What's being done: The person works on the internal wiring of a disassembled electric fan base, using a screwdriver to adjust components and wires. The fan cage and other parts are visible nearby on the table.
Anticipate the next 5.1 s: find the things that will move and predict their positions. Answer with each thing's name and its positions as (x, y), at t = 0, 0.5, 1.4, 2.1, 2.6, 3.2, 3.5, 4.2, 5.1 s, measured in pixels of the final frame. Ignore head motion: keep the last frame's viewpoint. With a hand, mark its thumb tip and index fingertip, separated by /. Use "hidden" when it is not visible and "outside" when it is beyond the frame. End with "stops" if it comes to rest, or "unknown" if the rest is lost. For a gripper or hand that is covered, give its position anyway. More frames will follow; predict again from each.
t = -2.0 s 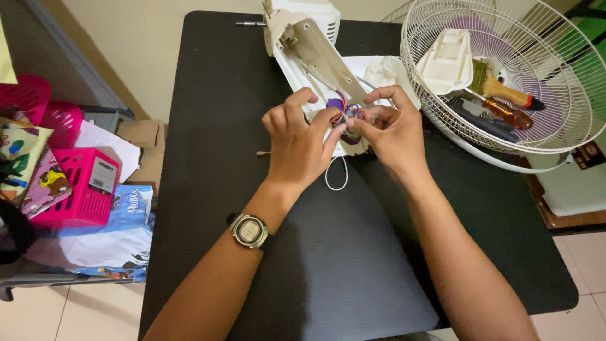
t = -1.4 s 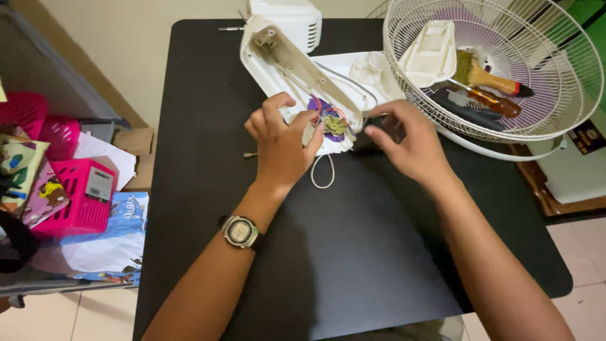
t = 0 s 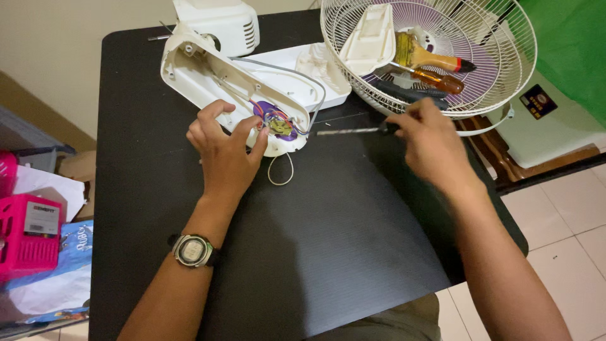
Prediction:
black and red screwdriver: (386, 129) (369, 141) (335, 171) (347, 155) (351, 156) (347, 165) (345, 161) (337, 163) (329, 161)
left hand: (265, 132)/(259, 122) (263, 131)/(254, 123) (263, 133)/(256, 126) (263, 136)/(254, 117) (261, 122)/(269, 117) (262, 114)/(263, 113) stops
right hand: (403, 134)/(391, 119) (384, 147)/(380, 138) (345, 183)/(337, 165) (359, 163)/(350, 144) (362, 165)/(355, 147) (359, 173)/(353, 158) (357, 171)/(351, 155) (349, 175)/(343, 158) (341, 174)/(331, 158)

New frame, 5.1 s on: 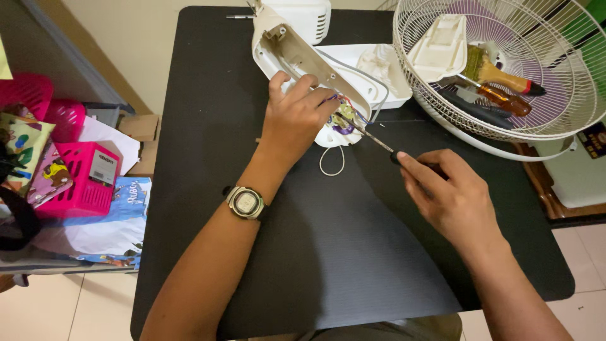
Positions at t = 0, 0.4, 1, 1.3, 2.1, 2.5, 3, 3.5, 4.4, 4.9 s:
black and red screwdriver: (396, 157) (393, 153) (382, 137) (387, 145) (375, 151) (382, 147) (380, 145) (375, 148) (375, 137) (380, 138)
right hand: (405, 172)/(400, 154) (405, 173)/(396, 153) (395, 157)/(392, 134) (395, 165)/(394, 142) (388, 178)/(382, 152) (387, 164)/(396, 148) (382, 162)/(393, 147) (383, 171)/(394, 158) (375, 154)/(389, 139) (381, 152)/(400, 142)

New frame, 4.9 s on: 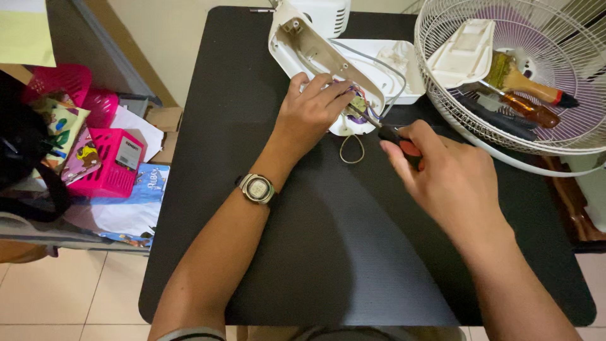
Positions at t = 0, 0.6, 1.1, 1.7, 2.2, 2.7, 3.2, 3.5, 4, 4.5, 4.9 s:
black and red screwdriver: (387, 134) (387, 143) (382, 140) (378, 135) (374, 134) (371, 134) (373, 141) (382, 136) (381, 133) (388, 126) (392, 118)
right hand: (387, 148)/(406, 139) (383, 160)/(393, 145) (379, 160)/(398, 145) (376, 148)/(389, 134) (370, 150)/(399, 155) (372, 156)/(383, 148) (374, 163)/(384, 153) (382, 159)/(393, 137) (369, 140)/(378, 119) (367, 123)/(367, 115) (364, 117)/(359, 108)

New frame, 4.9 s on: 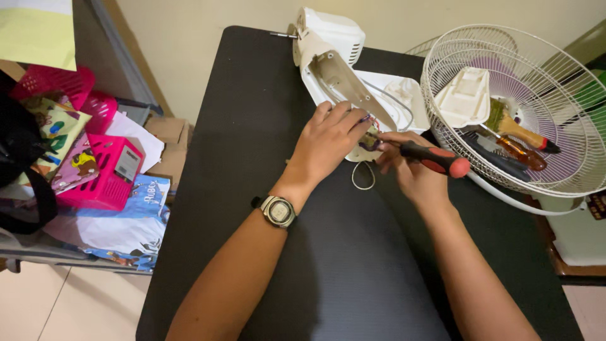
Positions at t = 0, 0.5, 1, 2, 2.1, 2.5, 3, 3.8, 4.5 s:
black and red screwdriver: (410, 150) (397, 162) (405, 158) (410, 156) (409, 158) (395, 159) (405, 158) (406, 157) (395, 163)
right hand: (384, 146)/(380, 137) (372, 150)/(381, 144) (377, 149)/(377, 140) (386, 144)/(375, 134) (386, 146)/(378, 137) (367, 144)/(374, 140) (373, 145)/(373, 143) (379, 146)/(375, 138) (370, 147)/(374, 143)

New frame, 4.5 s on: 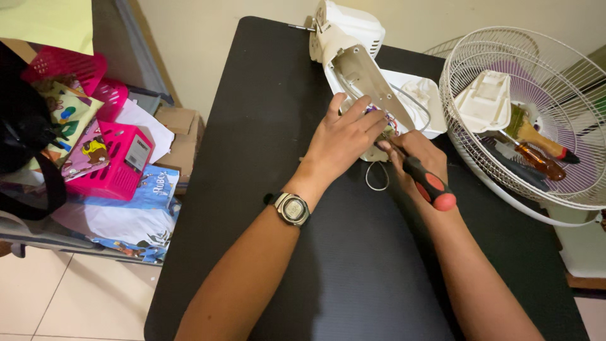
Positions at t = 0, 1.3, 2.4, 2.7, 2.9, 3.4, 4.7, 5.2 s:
black and red screwdriver: (412, 165) (440, 161) (441, 166) (438, 157) (434, 151) (430, 145) (402, 196) (397, 192)
white fan body with exposed wiring: (362, 81) (365, 88) (377, 92) (386, 97) (397, 100) (392, 98) (364, 96) (366, 96)
left hand: (369, 130)/(382, 119) (372, 130)/(380, 120) (372, 150)/(391, 126) (398, 99)/(410, 86) (412, 101)/(393, 85) (402, 99)/(385, 87) (351, 147)/(376, 118) (357, 136)/(375, 118)
right hand: (387, 147)/(392, 143) (436, 156)/(473, 134) (426, 167)/(432, 147) (426, 158)/(431, 139) (422, 154)/(426, 139) (422, 143)/(423, 132) (400, 195)/(390, 166) (397, 195)/(386, 165)

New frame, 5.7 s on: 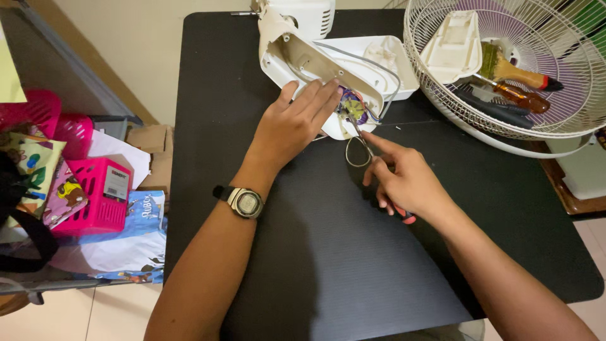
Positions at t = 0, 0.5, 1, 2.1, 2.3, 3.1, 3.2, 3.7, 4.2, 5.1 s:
black and red screwdriver: (375, 161) (377, 158) (373, 157) (362, 157) (359, 161) (339, 146) (335, 148) (331, 144) (335, 139) (342, 138)
white fan body with exposed wiring: (314, 68) (315, 69) (327, 69) (323, 71) (323, 74) (319, 71) stops
left hand: (323, 111)/(334, 89) (321, 112)/(335, 88) (343, 144)/(354, 117) (359, 182)/(354, 166) (355, 184)/(354, 158) (335, 167)/(330, 144) (330, 167)/(325, 156) (322, 152)/(317, 151) (328, 158)/(322, 155) (341, 160)/(337, 158)
right hand: (375, 163)/(362, 133) (371, 143)/(363, 139) (371, 140)/(365, 138) (385, 96)/(376, 77) (385, 96)/(374, 76) (380, 99)/(372, 74) (380, 100)/(372, 74) (378, 102)/(370, 76) (376, 104)/(372, 73) (385, 102)/(369, 73)

